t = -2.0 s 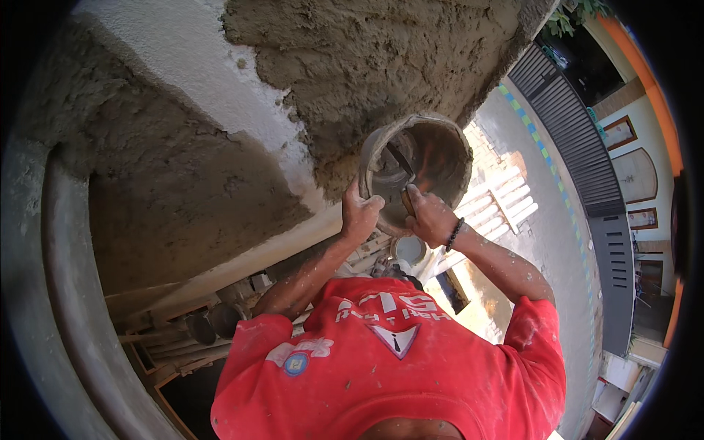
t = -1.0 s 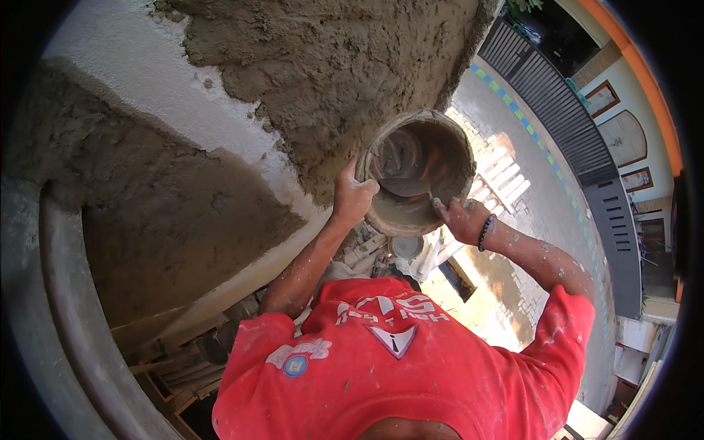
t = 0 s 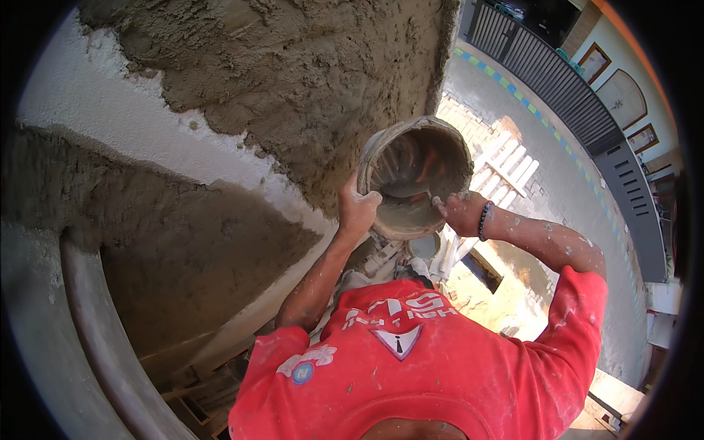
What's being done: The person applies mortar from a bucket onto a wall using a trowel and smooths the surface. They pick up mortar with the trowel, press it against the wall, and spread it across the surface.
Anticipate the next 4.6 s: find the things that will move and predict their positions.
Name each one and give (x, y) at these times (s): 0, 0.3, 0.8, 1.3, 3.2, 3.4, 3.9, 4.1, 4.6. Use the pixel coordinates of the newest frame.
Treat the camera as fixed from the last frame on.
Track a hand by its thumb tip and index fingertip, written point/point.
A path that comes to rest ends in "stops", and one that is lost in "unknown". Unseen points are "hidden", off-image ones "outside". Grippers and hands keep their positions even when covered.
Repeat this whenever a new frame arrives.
white mortar-stained bucket: (415, 177) (415, 175) (413, 175) (412, 165) (365, 210) (364, 211) (385, 192) (392, 189) (401, 186)
trowel with wooden handle: (424, 194) (432, 169) (433, 184) (432, 182) outside (453, 32) (452, 157) (442, 175) (405, 209)
left hand: (375, 196)/(376, 167) (379, 196)/(378, 168) (379, 194)/(375, 166) (385, 198)/(385, 160) (337, 229)/(328, 209) (337, 232)/(327, 210) (354, 219)/(344, 196) (363, 211)/(354, 183) (379, 195)/(373, 165)
right hand: (454, 210)/(436, 191) (457, 199)/(443, 177) (455, 209)/(445, 191) (457, 202)/(453, 191) (436, 10)/outside (423, 89)/(444, 59) (471, 212)/(464, 181) (473, 217)/(465, 191) (441, 228)/(428, 216)

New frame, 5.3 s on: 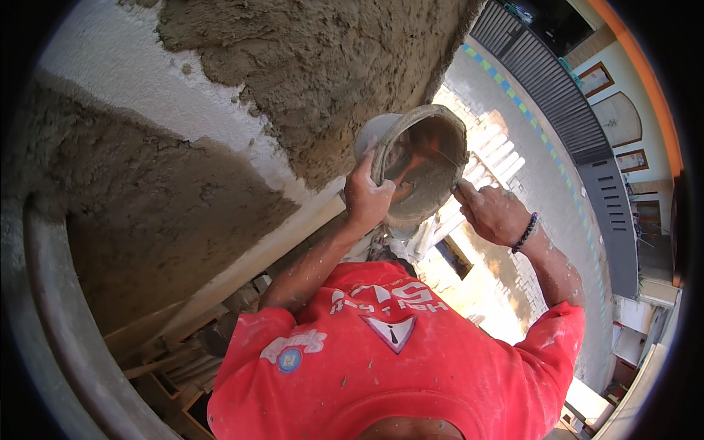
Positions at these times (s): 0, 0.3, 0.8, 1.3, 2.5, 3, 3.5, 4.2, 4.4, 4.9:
white mortar-stained bucket: (412, 165) (417, 156) (433, 150) (437, 140) (447, 139) (440, 150) (414, 138) (350, 191) (350, 198) (329, 209)
trowel with wooden handle: (453, 170) (447, 183) (489, 169) (449, 128) (463, 146) (428, 194) (410, 189) (671, 218) (645, 100) (494, 50)
left hand: (386, 181)/(376, 142) (391, 178)/(386, 136) (386, 168)/(385, 136) (395, 152)/(397, 124) (392, 156)/(402, 110) (384, 148)/(393, 111) (367, 149)/(364, 118) (316, 202)/(306, 183) (318, 209)/(306, 190) (305, 229)/(290, 217)
right hand: (470, 205)/(468, 190) (455, 211)/(460, 207) (493, 206)/(496, 191) (460, 176)/(459, 150) (471, 183)/(474, 166) (460, 204)/(435, 209) (449, 201)/(417, 202) (662, 187)/(669, 181) (591, 36)/(610, 41) (468, 94)/(476, 71)

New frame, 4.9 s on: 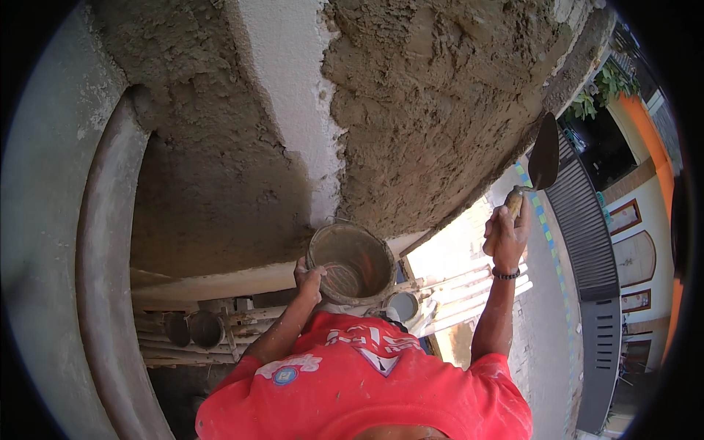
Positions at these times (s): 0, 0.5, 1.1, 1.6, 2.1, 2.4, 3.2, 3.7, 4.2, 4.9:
white mortar-stained bucket: (350, 264) (293, 283) (266, 332) (270, 363) (267, 341) (269, 337) (270, 337) (273, 320) (269, 337) (278, 366)
trowel with wooden handle: (535, 176) (457, 247) (404, 223) (397, 204) (407, 193) (411, 184) (418, 201) (402, 239) (437, 116) (424, 299)
left hand: (322, 272)/(313, 256) (273, 294)/(261, 286) (251, 342)/(240, 348) (260, 361)/(247, 377) (254, 352)/(250, 358) (253, 347)/(246, 352) (256, 348)/(246, 354) (258, 337)/(245, 339) (257, 349)/(247, 351) (264, 375)/(256, 383)
right hand: (502, 207)/(515, 190) (453, 279)/(453, 270) (420, 232)/(418, 219) (423, 204)/(418, 194) (437, 195)/(430, 179) (444, 189)/(439, 176) (470, 210)/(463, 185) (455, 235)/(440, 212) (475, 149)/(459, 134) (440, 300)/(441, 298)

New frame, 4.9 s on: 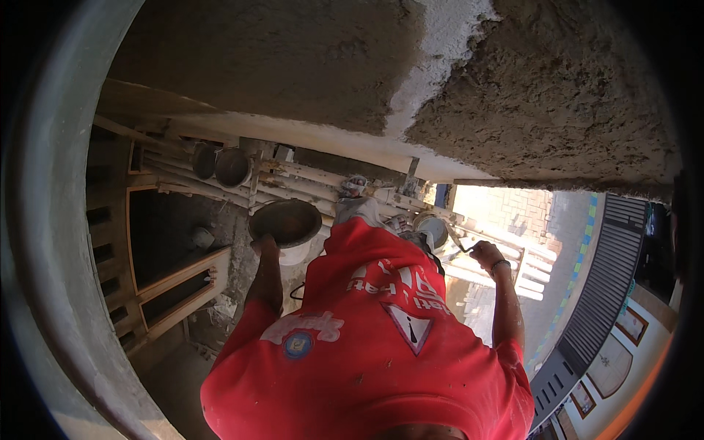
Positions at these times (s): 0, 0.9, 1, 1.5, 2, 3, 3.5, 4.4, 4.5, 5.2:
white mortar-stained bucket: (286, 229) (278, 198) (276, 189) hidden hidden (282, 166) (273, 206) (269, 263) (269, 265) (247, 259)
trowel with wooden handle: (460, 244) (452, 232) (447, 229) (434, 252) (426, 248) (396, 271) (444, 254) (462, 235) (463, 234) (357, 176)
left hand: (268, 232)/(257, 237) (282, 203)/(274, 194) (301, 177)/(294, 167) (414, 146)/(415, 133) (412, 174)/(414, 164) (267, 170)/(266, 170) (261, 211)/(259, 213) (263, 277)/(263, 280) (263, 278)/(264, 281) (248, 276)/(251, 278)
right hand: (472, 257)/(474, 255) (450, 236)/(454, 237) (442, 235)/(447, 236) (427, 262)/(430, 266) (420, 274)/(422, 257) (397, 281)/(394, 283) (445, 265)/(444, 269) (469, 244)/(471, 247) (470, 242)/(472, 245) (364, 179)/(369, 179)

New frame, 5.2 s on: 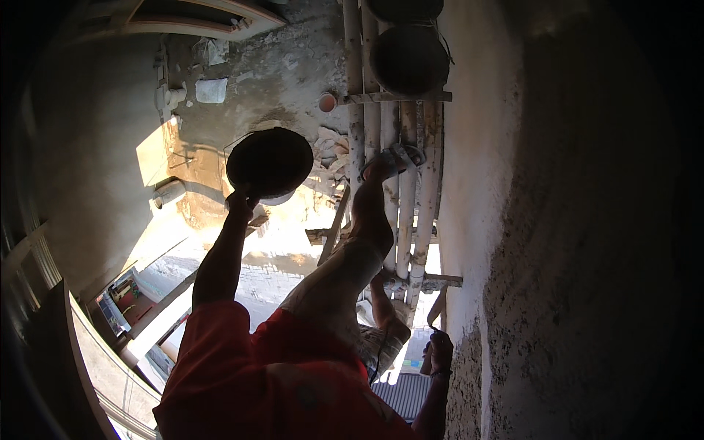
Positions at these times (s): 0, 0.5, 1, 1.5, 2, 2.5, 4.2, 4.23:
white mortar-stained bucket: (269, 165) (204, 126) (329, 93) stops
trowel with wooden handle: (437, 315) (441, 300) (450, 279) (442, 292) (434, 310) (456, 294) (435, 250) (435, 249)
left hand: (246, 182)/(248, 185) (174, 154)/(164, 165) (314, 149)/(307, 135) (312, 167)/(310, 160) (305, 205)/(302, 197) (357, 125)/(356, 114) outside outside
right hand: (432, 336)/(433, 333) (442, 322)/(442, 321) (450, 298)/(449, 299) (438, 315)/(437, 314) (434, 331)/(432, 332) (452, 315)/(450, 315) (430, 272)/(426, 275) (430, 273)/(426, 275)

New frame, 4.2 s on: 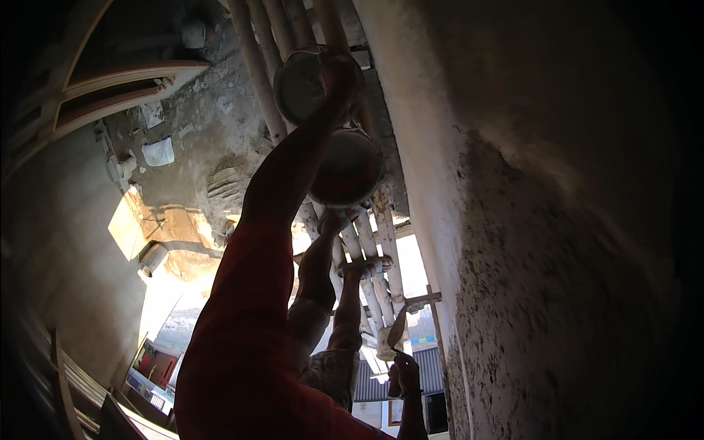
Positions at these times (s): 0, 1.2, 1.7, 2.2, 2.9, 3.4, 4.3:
trowel with wooden handle: (397, 337) (363, 86) (348, 85) (335, 92) (324, 95) (356, 171) (353, 158)
left hand: (353, 62)/(338, 54) (404, 280)/(400, 260) (411, 262)/(406, 245) (422, 258)/(417, 242) (421, 253)/(414, 238) (424, 276)/(420, 262) (419, 277)/(415, 261)
right hand: (396, 358)/(394, 356) (384, 103)/(384, 95) (354, 98)/(357, 95) (333, 110)/(338, 100) (337, 115)/(339, 97) (374, 205)/(374, 186) (378, 198)/(370, 173)

